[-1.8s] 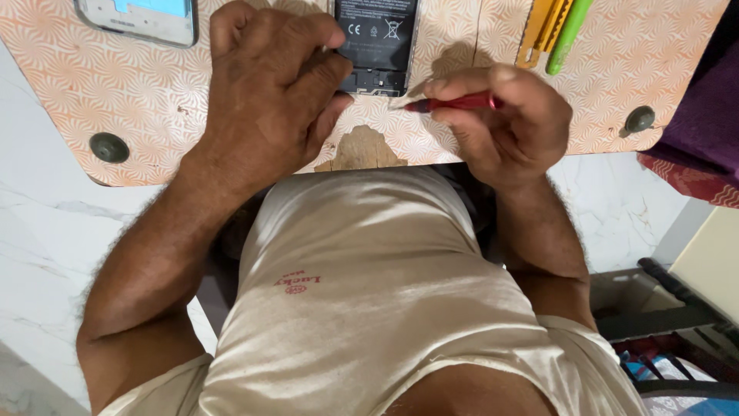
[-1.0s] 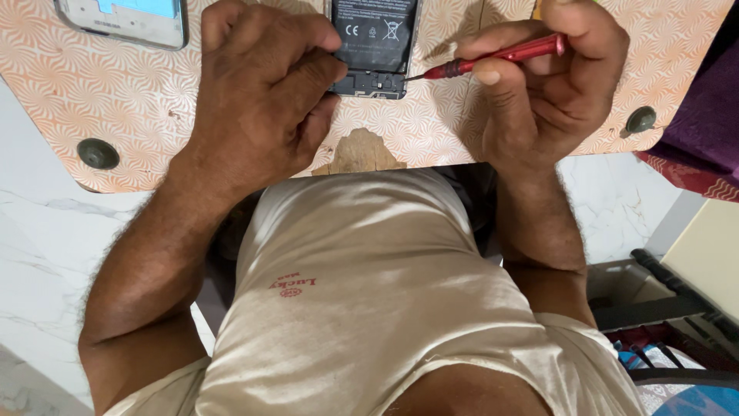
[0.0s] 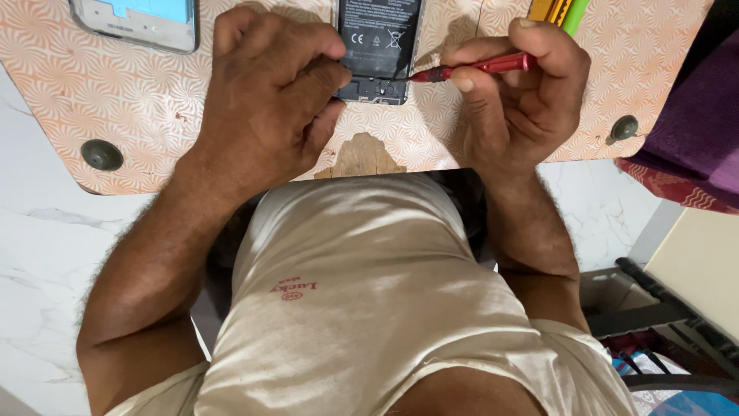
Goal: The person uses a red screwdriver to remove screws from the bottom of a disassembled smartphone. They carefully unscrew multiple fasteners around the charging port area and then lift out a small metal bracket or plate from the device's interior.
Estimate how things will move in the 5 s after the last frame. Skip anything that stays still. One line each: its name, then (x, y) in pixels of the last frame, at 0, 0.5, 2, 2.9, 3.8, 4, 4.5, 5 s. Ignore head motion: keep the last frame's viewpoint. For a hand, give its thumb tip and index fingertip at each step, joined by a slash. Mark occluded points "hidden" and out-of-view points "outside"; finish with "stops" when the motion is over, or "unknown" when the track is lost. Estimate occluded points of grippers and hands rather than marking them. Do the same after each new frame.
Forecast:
red screwdriver: (468, 69) (460, 75) (443, 33) (429, 33) (488, 41) (432, 88) stops
left hand: (334, 109)/(339, 83) (335, 113)/(337, 86) (337, 112)/(336, 86) (357, 108)/(361, 80) (361, 115)/(366, 82) (355, 118)/(364, 83) (350, 121)/(360, 79) (333, 108)/(349, 53)
right hand: (466, 69)/(524, 27) (455, 78)/(512, 36) (451, 13)/outside outside/(442, 21) (451, 59)/(461, 43) (393, 122)/(410, 71) (390, 113)/(407, 87) (393, 112)/(410, 87)

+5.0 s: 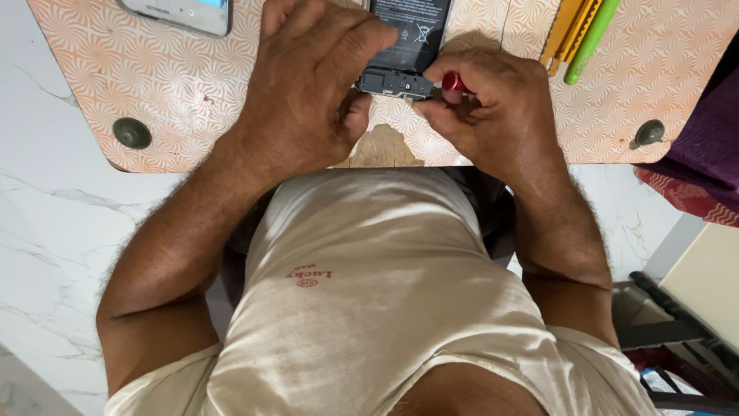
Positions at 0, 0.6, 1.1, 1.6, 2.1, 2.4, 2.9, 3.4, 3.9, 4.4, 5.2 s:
red screwdriver: (451, 83) (458, 79) (454, 85) (462, 79) (460, 86) (462, 92) (454, 107) (460, 105) (537, 89) (495, 110) (463, 139)
black phone speaker bracket: (395, 83) (399, 80) (401, 82) (406, 81) (405, 82) (404, 86) (400, 93) (402, 94) (459, 52) (413, 46) (395, 87)
left hand: (358, 96)/(382, 40) (339, 89)/(366, 23) (337, 89)/(345, 0) (342, 88)/outside (343, 88)/(347, 2) (346, 92)/(352, 3) (346, 89)/(354, 8) (345, 88)/(353, 8) (339, 81)/(350, 19) (381, 85)/(363, 23) (384, 112)/(387, 60)
right hand: (416, 104)/(436, 79) (422, 102)/(440, 73) (419, 101)/(439, 73) (424, 97)/(443, 68) (420, 105)/(444, 71) (420, 111)/(447, 84) (416, 118)/(439, 91) (421, 118)/(443, 90) (474, 82)/(507, 55) (436, 75)/(473, 56) (426, 78)/(441, 92)

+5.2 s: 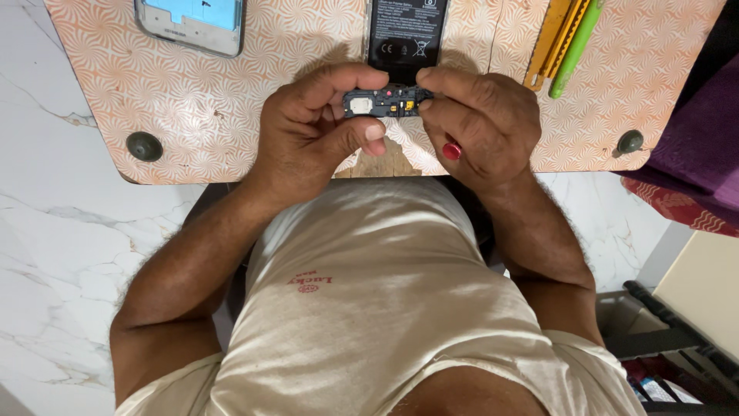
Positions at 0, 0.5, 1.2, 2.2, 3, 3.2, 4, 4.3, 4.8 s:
red screwdriver: (451, 150) (465, 129) (475, 87) (445, 83) (466, 93) (494, 93) (506, 101) (519, 79) (422, 84)
black phone speaker bracket: (386, 103) (376, 89) (328, 98) hidden (308, 122) (308, 122) (308, 122) (317, 87) (347, 80)
left hand: (377, 126)/(379, 79) (367, 108)/(365, 66) (331, 102)/(305, 106) (327, 98)/(325, 85) (320, 67)/(319, 55) (209, 15)/outside (295, 99)/(295, 88) (309, 99)/(287, 90) (328, 104)/(321, 64)
right hand: (415, 94)/(430, 107) (418, 89)/(434, 84) (440, 94)/(444, 88) (444, 88)/(471, 56) (488, 103)/(524, 67) (513, 101)/(545, 70) (517, 122)/(522, 67) (490, 98)/(489, 61) (372, 94)/(376, 57)

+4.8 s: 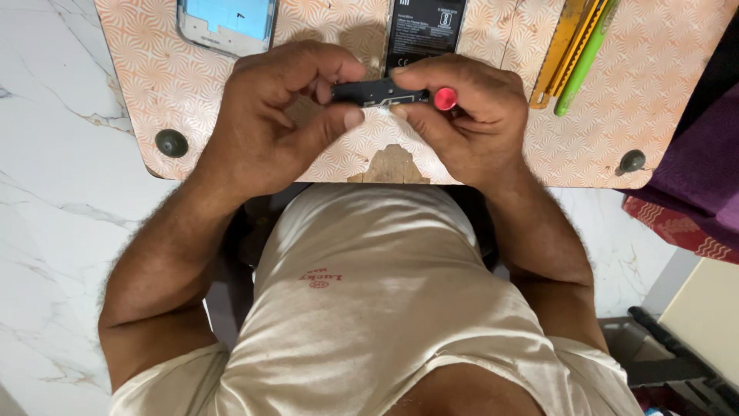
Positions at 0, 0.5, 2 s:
red screwdriver: (445, 99) (458, 93) (468, 94)
left hand: (358, 114)/(355, 78) (350, 103)/(349, 68) (349, 100)/(348, 69)
right hand: (396, 108)/(404, 74) (405, 99)/(417, 60) (409, 98)/(423, 62)

